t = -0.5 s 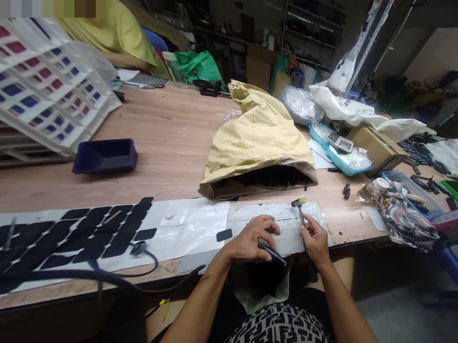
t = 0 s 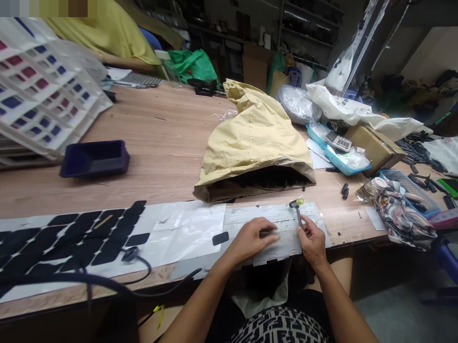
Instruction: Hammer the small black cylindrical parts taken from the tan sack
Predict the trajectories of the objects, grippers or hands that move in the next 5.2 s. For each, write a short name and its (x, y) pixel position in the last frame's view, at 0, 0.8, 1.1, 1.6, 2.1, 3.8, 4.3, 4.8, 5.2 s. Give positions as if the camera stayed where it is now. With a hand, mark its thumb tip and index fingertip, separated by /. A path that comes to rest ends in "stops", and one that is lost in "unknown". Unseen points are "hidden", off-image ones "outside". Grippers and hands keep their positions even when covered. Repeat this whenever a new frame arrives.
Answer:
small hammer with yellow-tipped head: (300, 222) (300, 222) (300, 223) (289, 238) (283, 241) (301, 220) (301, 220) (302, 220) (294, 232)
black cylindrical part: hidden (270, 211) (272, 222) (269, 224) (271, 224) hidden hidden hidden hidden
black cylindrical part: hidden hidden hidden hidden hidden hidden (242, 201) (275, 220) (274, 221)
left hand: (279, 235)/(278, 229) (269, 214)/(267, 210) (270, 226)/(270, 221) (269, 227)/(271, 221) (269, 227)/(269, 223) (241, 182)/(238, 187) (250, 199)/(245, 200) (271, 223)/(272, 218) (272, 224)/(274, 219)
right hand: (299, 226)/(299, 215) (300, 227)/(299, 215) (300, 229)/(300, 216) (289, 245)/(286, 228) (285, 248)/(278, 231) (301, 224)/(300, 213) (300, 225)/(299, 214) (301, 225)/(301, 214) (294, 240)/(292, 224)

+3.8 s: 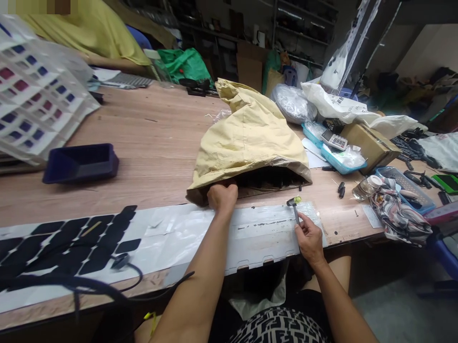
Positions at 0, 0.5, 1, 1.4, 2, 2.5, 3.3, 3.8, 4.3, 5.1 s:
small hammer with yellow-tipped head: (298, 220) (298, 220) (298, 220) (290, 232) (288, 237) (303, 224) (300, 222) (299, 221) (299, 222) (283, 237)
black cylindrical part: hidden (237, 202) (271, 220) (270, 222) (269, 222) (274, 236) hidden hidden hidden hidden
black cylindrical part: hidden hidden hidden hidden hidden hidden hidden (237, 201) (271, 222) (270, 220)
left hand: (236, 183)/(233, 188) (245, 200)/(240, 201) (267, 223)/(268, 219) (268, 225)/(270, 219) (268, 225)/(271, 219) (272, 240)/(273, 235) (227, 188)/(226, 191) (242, 203)/(239, 198) (269, 225)/(270, 220) (270, 224)/(270, 222)
right hand: (297, 224)/(296, 213) (297, 225)/(295, 214) (298, 225)/(297, 213) (291, 240)/(288, 225) (289, 244)/(282, 228) (301, 225)/(300, 213) (298, 225)/(297, 214) (298, 226)/(297, 214) (298, 226)/(297, 214) (285, 244)/(278, 228)

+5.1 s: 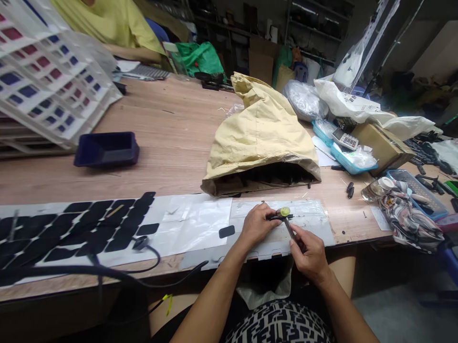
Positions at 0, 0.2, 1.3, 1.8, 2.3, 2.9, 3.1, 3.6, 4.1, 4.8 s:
small hammer with yellow-tipped head: (292, 233) (293, 234) (306, 221) (304, 220) (304, 220) (305, 221) (306, 222) (292, 234) (287, 238) (303, 225)
black cylindrical part: hidden hidden hidden hidden (247, 190) (278, 219) stops
left hand: (278, 219)/(279, 218) (278, 220)/(280, 217) (279, 284)/(284, 267) (243, 178)/(240, 183) (248, 183)/(241, 181) (276, 221)/(276, 216) (275, 221)/(276, 214) (274, 222)/(276, 216) stops
right hand: (294, 241)/(288, 224) (295, 239)/(288, 224) (304, 224)/(304, 213) (304, 225)/(302, 213) (304, 225)/(302, 214) (304, 225)/(303, 214) (305, 227)/(304, 214) (293, 241)/(289, 225) (290, 244)/(282, 228) (303, 230)/(302, 216)

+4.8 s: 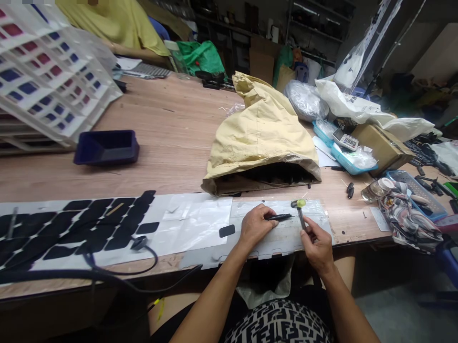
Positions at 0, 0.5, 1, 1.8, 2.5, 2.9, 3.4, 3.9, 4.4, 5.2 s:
small hammer with yellow-tipped head: (303, 225) (310, 220) (307, 219) (307, 219) (307, 225) (294, 235) (294, 235) (311, 223) (307, 220) (305, 219)
black cylindrical part: (278, 217) (275, 266) hidden hidden hidden hidden hidden hidden hidden hidden
black cylindrical part: hidden hidden hidden hidden (280, 218) (276, 217) (276, 218) (281, 222) (270, 260) hidden
left hand: (275, 221)/(276, 218) (271, 270)/(276, 264) (288, 190)/(285, 189) unknown
right hand: (304, 230)/(302, 216) (307, 223)/(307, 211) (306, 224)/(306, 212) (307, 224)/(306, 213) (305, 230)/(305, 217) (295, 242)/(290, 225) (297, 241)/(291, 224) (309, 221)/(308, 210) (305, 223)/(305, 212) (305, 225)/(303, 213)

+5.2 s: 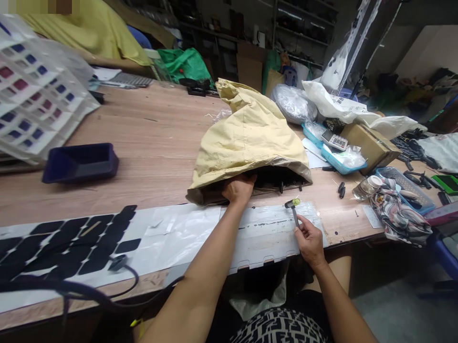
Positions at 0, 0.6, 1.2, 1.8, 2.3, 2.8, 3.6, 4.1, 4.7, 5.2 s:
small hammer with yellow-tipped head: (296, 222) (296, 222) (293, 233) (284, 239) (298, 226) (296, 225) (296, 225) (295, 230) (280, 244) (284, 241)
black cylindrical part: hidden (258, 216) (267, 224) (266, 224) (266, 225) hidden hidden hidden hidden hidden
black cylindrical part: hidden hidden hidden hidden hidden hidden (253, 212) (266, 225) stops
left hand: (256, 176)/(250, 180) (258, 220)/(254, 220) (266, 228)/(269, 224) (267, 227)/(270, 222) (266, 227)/(269, 224) (269, 284)/(273, 267) (254, 215)/(254, 212) (266, 229)/(266, 225) stops
right hand: (296, 228)/(295, 216) (296, 228)/(295, 216) (293, 239)/(291, 224) (286, 248)/(280, 231) (296, 232)/(295, 219) (295, 229)/(294, 217) (295, 231)/(294, 218) (294, 236)/(293, 222) (283, 250)/(275, 234) (288, 247)/(281, 231)

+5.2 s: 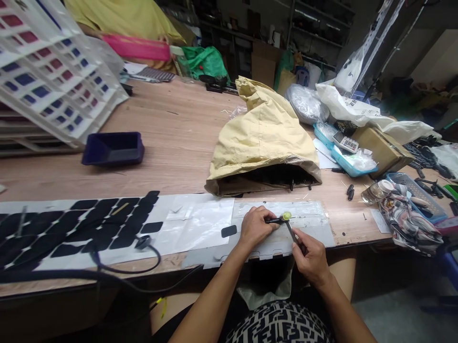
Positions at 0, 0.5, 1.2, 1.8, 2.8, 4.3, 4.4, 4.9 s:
small hammer with yellow-tipped head: (293, 237) (309, 225) (306, 223) (307, 222) (303, 229) (306, 225) stops
black cylindrical part: (276, 220) (277, 250) hidden hidden hidden hidden hidden hidden
black cylindrical part: hidden hidden hidden hidden (277, 221) (282, 276) hidden hidden
left hand: (275, 223)/(275, 221) (276, 251)/(279, 247) (262, 183)/(257, 182) (261, 177)/(257, 176) (278, 225)/(279, 220) (279, 278)/(283, 276) (278, 275)/(283, 274) (254, 225)/(256, 213)
right hand: (297, 243)/(292, 227) (307, 224)/(307, 213) (305, 226)/(305, 215) (306, 226)/(304, 215) (303, 235)/(302, 221) (304, 227)/(303, 216) stops

